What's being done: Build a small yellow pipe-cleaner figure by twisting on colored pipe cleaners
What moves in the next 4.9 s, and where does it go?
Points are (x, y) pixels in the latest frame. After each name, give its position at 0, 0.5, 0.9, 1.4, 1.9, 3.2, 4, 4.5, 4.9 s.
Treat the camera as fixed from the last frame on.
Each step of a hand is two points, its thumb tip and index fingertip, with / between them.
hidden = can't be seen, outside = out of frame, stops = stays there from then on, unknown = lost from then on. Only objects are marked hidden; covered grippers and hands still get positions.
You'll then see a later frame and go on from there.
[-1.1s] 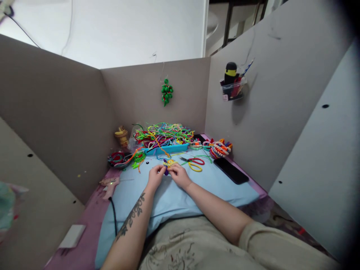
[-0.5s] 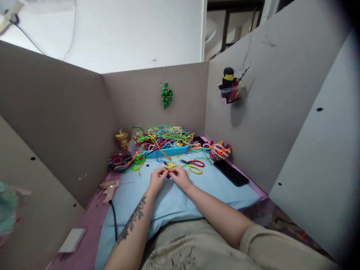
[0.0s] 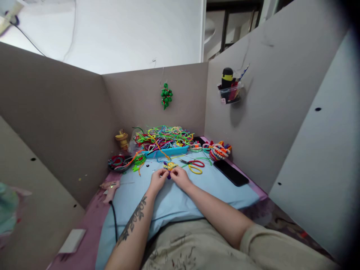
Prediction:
right hand: (172, 173)/(171, 176) (172, 171)/(172, 173) (172, 170)/(172, 174) (171, 172)/(169, 167) (171, 171)/(171, 173) (172, 171)/(170, 173) (175, 168)/(174, 171) stops

